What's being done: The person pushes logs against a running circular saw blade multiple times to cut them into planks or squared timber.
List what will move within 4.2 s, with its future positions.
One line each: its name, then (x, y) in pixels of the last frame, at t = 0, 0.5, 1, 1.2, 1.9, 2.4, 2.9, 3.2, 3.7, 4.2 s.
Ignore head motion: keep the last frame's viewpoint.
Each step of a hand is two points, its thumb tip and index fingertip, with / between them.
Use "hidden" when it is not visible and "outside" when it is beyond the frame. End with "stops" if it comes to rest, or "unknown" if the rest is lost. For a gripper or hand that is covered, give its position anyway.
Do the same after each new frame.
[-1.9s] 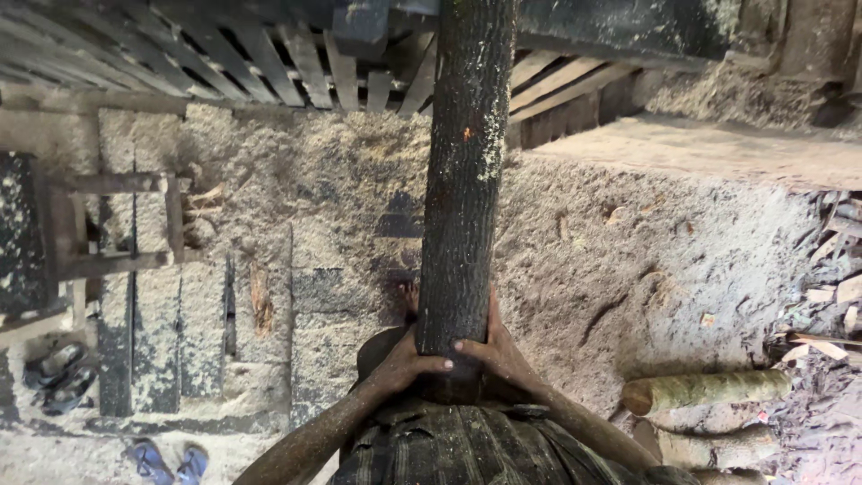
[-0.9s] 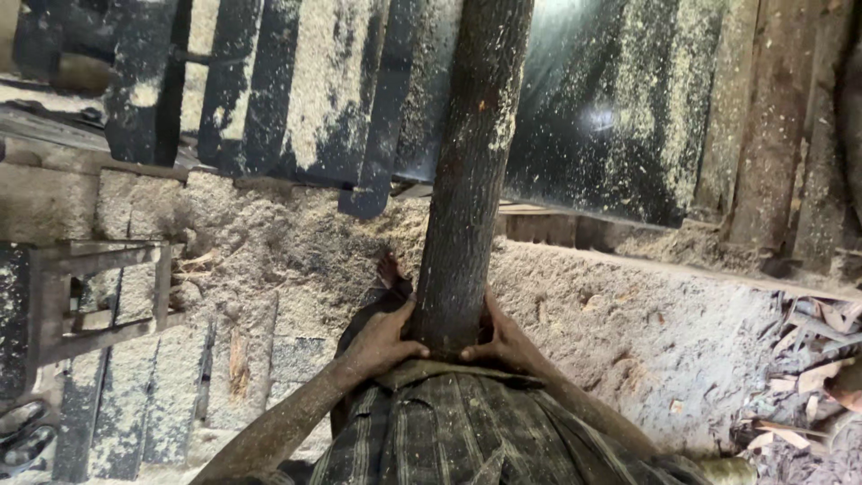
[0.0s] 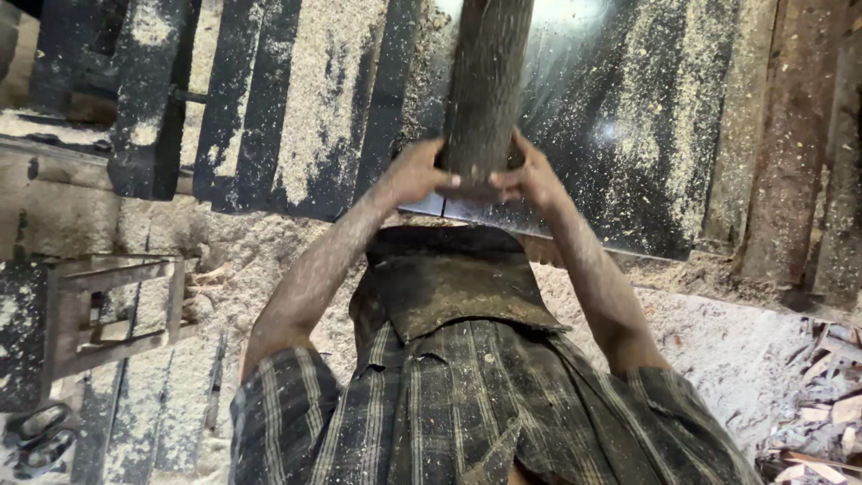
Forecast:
dark-barked log: (486, 81) (500, 95) (504, 152) (505, 173) (509, 244) (456, 368) (414, 417) (406, 425) (409, 402) (397, 323)
flat dark board with a brown patch: (393, 94) (390, 172) (400, 231) (419, 145) hidden hidden hidden hidden hidden (388, 139)
left hand: (460, 187)/(452, 149) (396, 276)/(353, 246) (368, 359)/(372, 322) (349, 237)/(349, 220) (426, 323)/(433, 319) outside outside outside outside outside/(364, 423)
right hand: (489, 181)/(513, 125) (472, 187)/(484, 170) (387, 352)/(406, 279) (405, 214)/(427, 141) (483, 238)/(544, 199) (402, 447)/(460, 381) (382, 480)/(447, 406) outside/(440, 406) (378, 477)/(443, 398) (386, 396)/(443, 336)

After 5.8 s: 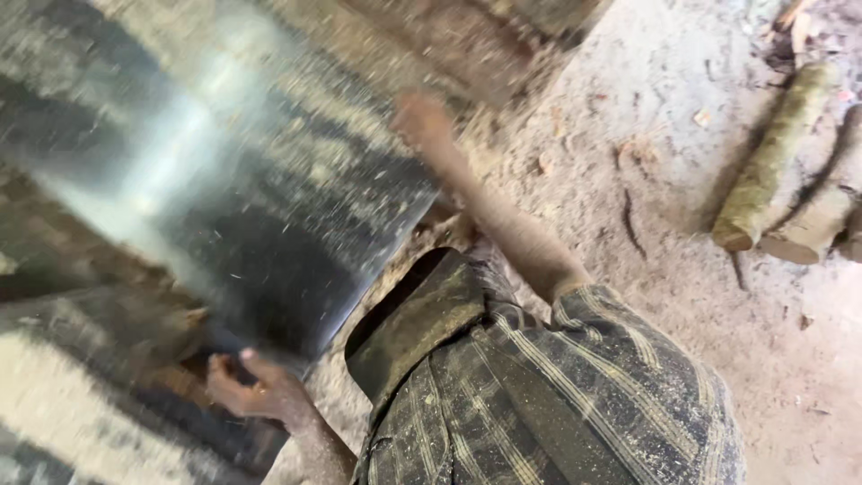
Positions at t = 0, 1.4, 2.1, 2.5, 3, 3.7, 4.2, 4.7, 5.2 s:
pale green knotty log: hidden (415, 167) (440, 259) (478, 319) (505, 366) (489, 360) (470, 346) (434, 340) (395, 315)
left hand: (241, 350)/(220, 357) (428, 265)/(446, 241) (512, 350)/(506, 328) (549, 426)/(541, 389) outside/(599, 435) (642, 470)/(581, 429) (624, 458)/(559, 420) (579, 437)/(526, 407) (541, 414)/(487, 382)
right hand: (399, 107)/(401, 92) (455, 223)/(431, 226) (499, 339)/(497, 277) (556, 400)/(532, 314) (624, 473)/(586, 368) (597, 460)/(563, 358) (580, 450)/(546, 352) (538, 434)/(507, 344) (502, 412)/(472, 323)

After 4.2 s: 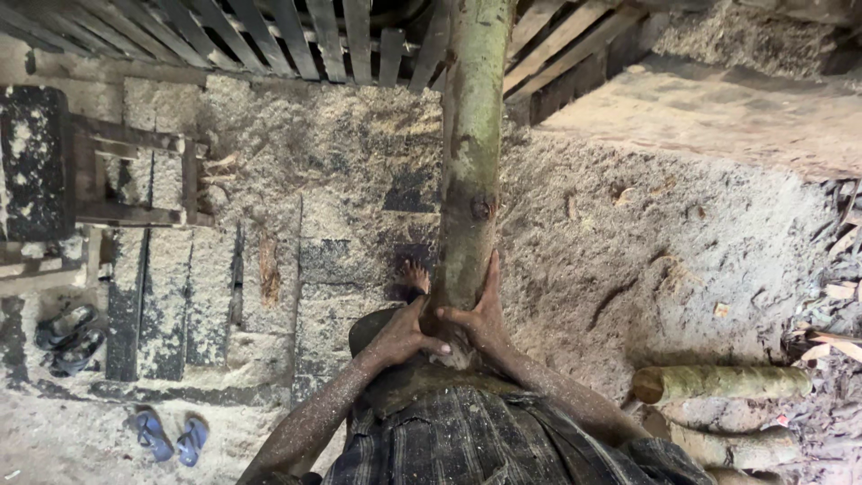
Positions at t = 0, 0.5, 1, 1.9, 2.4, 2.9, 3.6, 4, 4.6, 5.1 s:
pale green knotty log: (473, 175) (465, 133) (480, 72) outside outside outside hidden hidden (602, 7) (498, 144)
thin dark wooden strip: hidden hidden hidden hidden hidden hidden outside (379, 59) hidden hidden
left hand: (447, 354)/(436, 294) (443, 311)/(433, 260) (449, 267)/(442, 210) (488, 131)/(466, 80) (492, 34)/outside outside (295, 125)/(271, 111) (407, 238)/(389, 200) (332, 152)/(337, 156) (446, 236)/(457, 238)
right hand: (437, 314)/(499, 252) (433, 270)/(494, 209) (441, 225)/(502, 163) (479, 82)/(544, 11) outside outside (400, 31)/(383, 50) (472, 69)/(487, 50) (571, 28)/outside (448, 187)/(516, 139)

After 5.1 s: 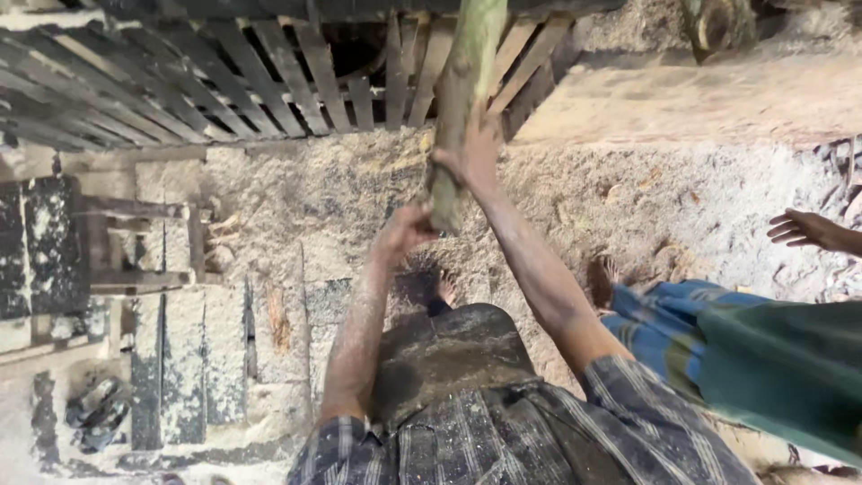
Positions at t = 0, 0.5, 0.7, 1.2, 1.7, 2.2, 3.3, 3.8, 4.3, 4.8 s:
pale green knotty log: (466, 101) (465, 234) (452, 243) (471, 248) (470, 244) (469, 228) (455, 129) (459, 69) (462, 8) outside
left hand: (427, 193)/(439, 199) (472, 430)/(476, 389) (469, 443)/(465, 386) (484, 447)/(452, 359) (480, 454)/(446, 364) (472, 446)/(439, 357) (457, 338)/(423, 254) (460, 282)/(425, 201) (464, 185)/(425, 101) (458, 80)/(448, 8)
right hand: (427, 154)/(484, 96) (460, 384)/(511, 301) (451, 396)/(500, 315) (461, 395)/(515, 318) (459, 404)/(511, 324) (455, 396)/(507, 317) (437, 280)/(501, 218) (439, 225)/(503, 163) (447, 121)/(511, 56) (436, 25)/outside

